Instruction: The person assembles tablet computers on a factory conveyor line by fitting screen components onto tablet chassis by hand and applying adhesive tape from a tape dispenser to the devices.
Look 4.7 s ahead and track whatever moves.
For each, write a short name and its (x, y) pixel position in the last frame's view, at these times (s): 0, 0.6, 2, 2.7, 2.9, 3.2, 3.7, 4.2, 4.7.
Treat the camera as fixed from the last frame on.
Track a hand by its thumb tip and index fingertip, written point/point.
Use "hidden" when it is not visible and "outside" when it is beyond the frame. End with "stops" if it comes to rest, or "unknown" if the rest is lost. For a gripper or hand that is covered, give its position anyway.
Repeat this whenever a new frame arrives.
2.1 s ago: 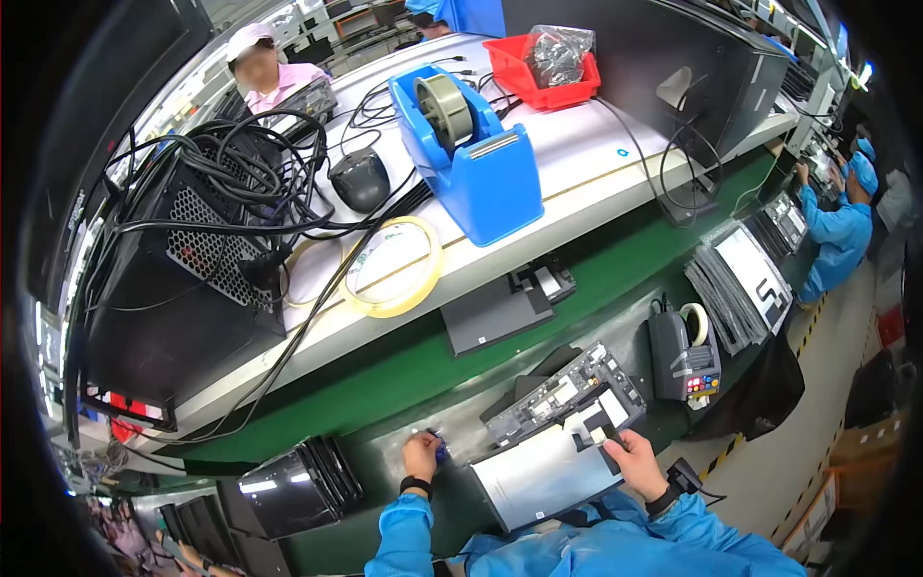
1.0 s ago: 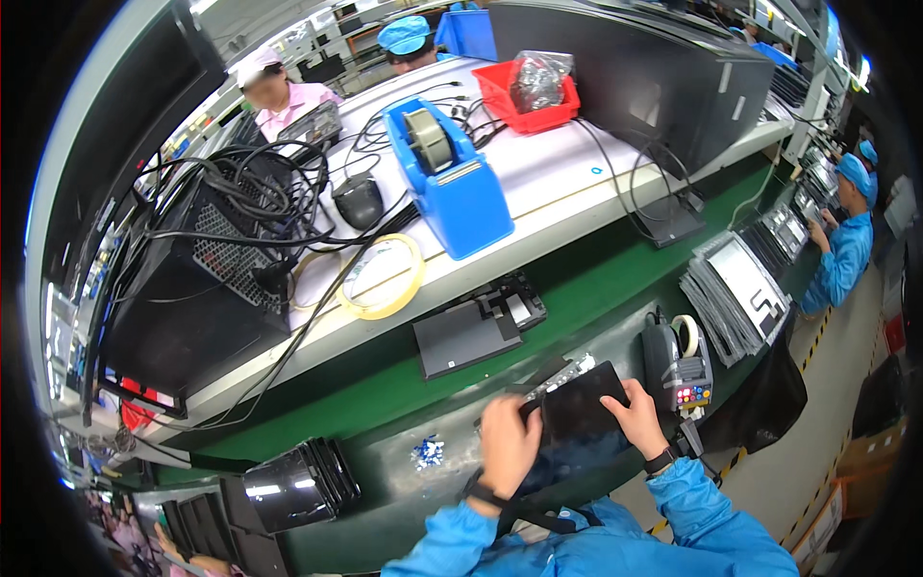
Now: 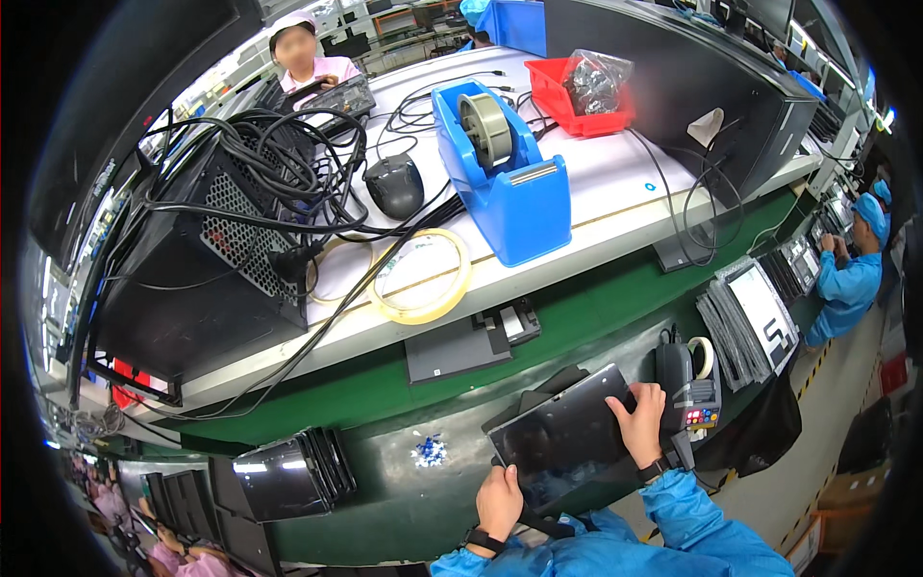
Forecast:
tablet with black screen and chassis: (565, 437) (568, 445) (517, 487) (584, 431) (565, 441) (332, 494) (286, 473) (265, 482) (265, 482)
left hand: (513, 468)/(506, 480) (522, 473)/(511, 481) (459, 507)/(462, 495) (537, 426)/(523, 422) (496, 445)/(476, 433) (280, 497)/(259, 485) (243, 477)/(229, 474) (460, 528)/(463, 525) (505, 417)/(499, 406)
right hand: (613, 401)/(634, 390) (617, 408)/(640, 402) (566, 446)/(575, 442) (636, 421)/(647, 421) (623, 421)/(626, 413) (368, 490)/(370, 466) (340, 407)/(355, 395) (471, 374)/(486, 354) (582, 393)/(595, 386)

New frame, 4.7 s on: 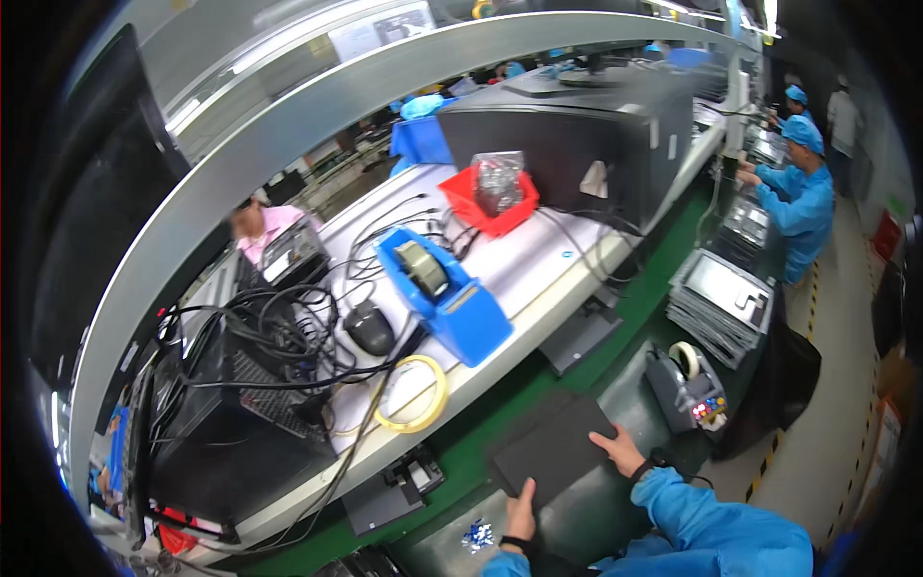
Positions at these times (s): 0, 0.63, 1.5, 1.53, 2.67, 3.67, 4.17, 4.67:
tablet with black screen and chassis: (387, 495) (387, 495) (371, 502) (370, 505) (581, 505) (590, 527) (593, 517) (588, 518)
stack of black foam pads: (549, 446) (453, 450) stops
left hand: (534, 483)/(526, 475) outside outside outside (549, 530)/(544, 540) (539, 517)/(540, 517) (549, 513)/(543, 513) (497, 514)/(493, 517)
right hand: (594, 436)/(606, 426) (419, 475)/(437, 462) (404, 471)/(405, 475) (407, 473)/(409, 476) (634, 451)/(638, 446) (618, 490)/(613, 496) stops

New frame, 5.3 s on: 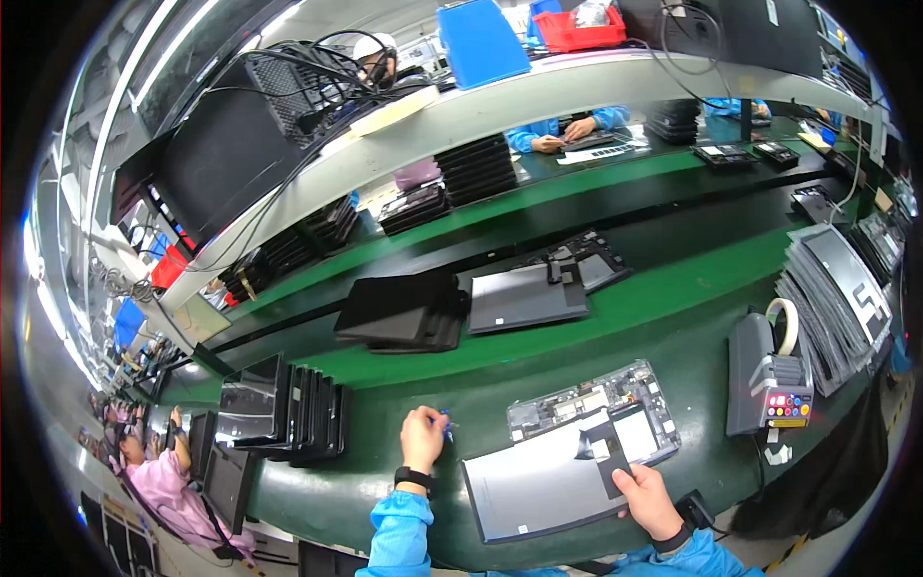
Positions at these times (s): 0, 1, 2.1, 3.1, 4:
tablet with black screen and chassis: (548, 473) (595, 427) (591, 421) (555, 446) (551, 391)
left hand: (441, 417)/(434, 420) (566, 388)/(545, 373) (519, 415)/(505, 392) (516, 422)/(501, 413) (444, 415)/(440, 411)
right hand: (617, 475)/(606, 478) (652, 414)/(668, 397) (662, 390)/(667, 385) (556, 450)/(564, 437) (589, 495)/(613, 470)

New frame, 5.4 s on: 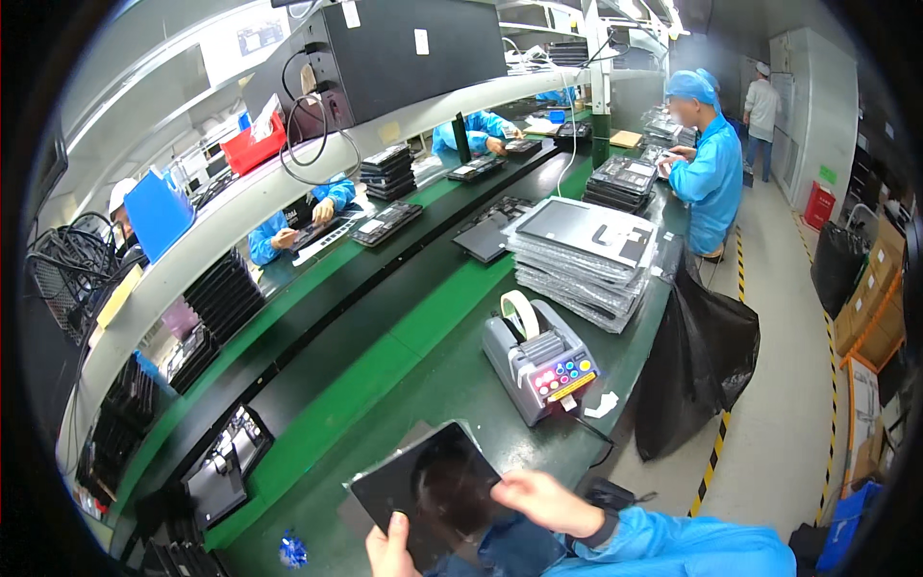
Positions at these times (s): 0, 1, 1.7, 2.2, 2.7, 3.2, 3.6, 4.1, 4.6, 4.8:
tablet with black screen and chassis: (447, 505) (430, 536) (325, 551) (295, 404) (287, 420) stops
tablet with black screen and chassis: (221, 476) (221, 476) (221, 476) (221, 476) (175, 519) (154, 502) (129, 517) outside (365, 554) (356, 559)
left hand: (399, 520)/(405, 507) (408, 534)/(406, 521) (331, 547)/(344, 532) outside outside outside outside outside/(359, 567) outside (354, 542)/(348, 531)
right hand: (508, 482)/(500, 476) (472, 465)/(478, 458) (402, 446)/(402, 462) (371, 370)/(378, 370) (222, 466)/(238, 453) (227, 440)/(235, 439) (262, 391)/(264, 402) (449, 425)/(454, 429) (460, 500)/(450, 498) (465, 499)/(456, 499)

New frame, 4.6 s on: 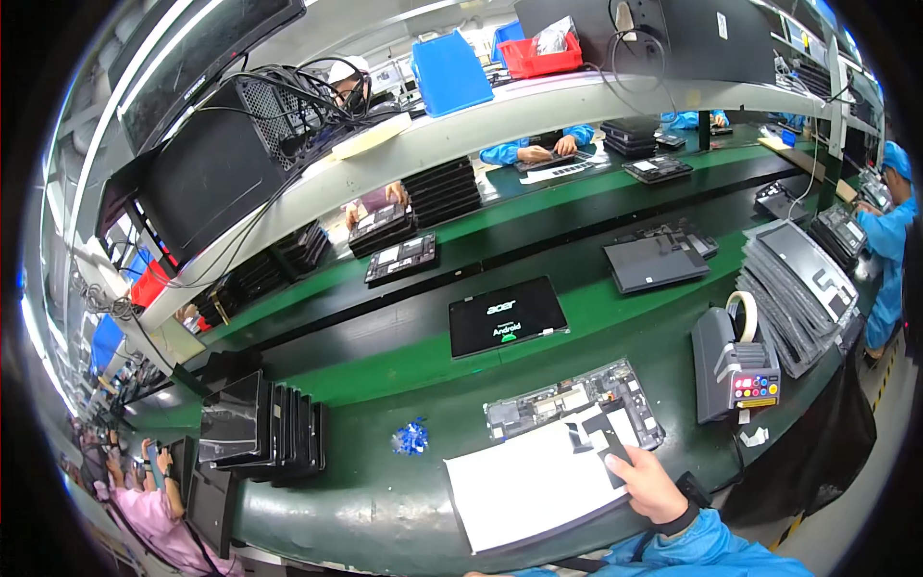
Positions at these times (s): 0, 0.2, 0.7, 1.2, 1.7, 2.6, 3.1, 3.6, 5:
tablet with black screen and chassis: (537, 476) (545, 477) (544, 475) (550, 468) (542, 474) (574, 399) (566, 428) (569, 428) (548, 454)
left hand: outside (492, 457)/(491, 445) (508, 444)/(498, 448) (504, 431)/(497, 428) (425, 438)/(415, 438) (546, 381)/(540, 383) (495, 437)/(483, 452) (512, 449)/(500, 465) (466, 440)/(454, 426)
right hand: (608, 460)/(597, 455) (611, 461)/(600, 458) (609, 460)/(601, 459) (610, 459)/(603, 455) (610, 462)/(603, 458) (672, 417)/(639, 421) (634, 404)/(646, 393) (630, 399)/(646, 389) (627, 409)/(634, 403)

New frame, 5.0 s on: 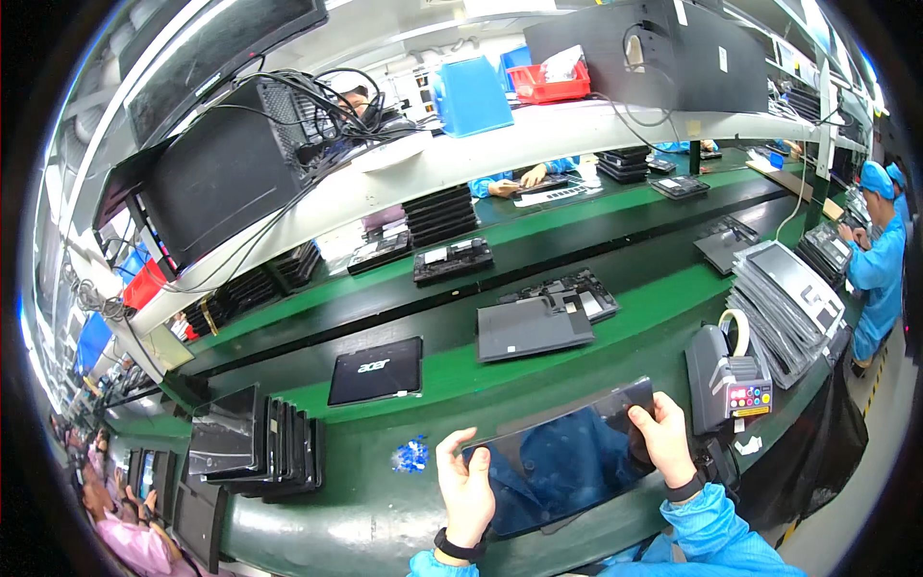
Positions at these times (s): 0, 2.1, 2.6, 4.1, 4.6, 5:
tablet with black screen and chassis: (558, 462) (554, 443) (574, 416) (581, 475) (571, 476) (568, 471)
left hand: (487, 450)/(475, 438) (451, 457)/(439, 453) (483, 473)/(476, 463) (548, 467)/(547, 458) (539, 466)/(536, 453) (538, 463)/(534, 453)
right hand: (630, 414)/(636, 409) (578, 496)/(570, 486) (606, 422)/(599, 412) (639, 426)/(643, 429) (626, 424)/(634, 426) (612, 417)/(607, 422)

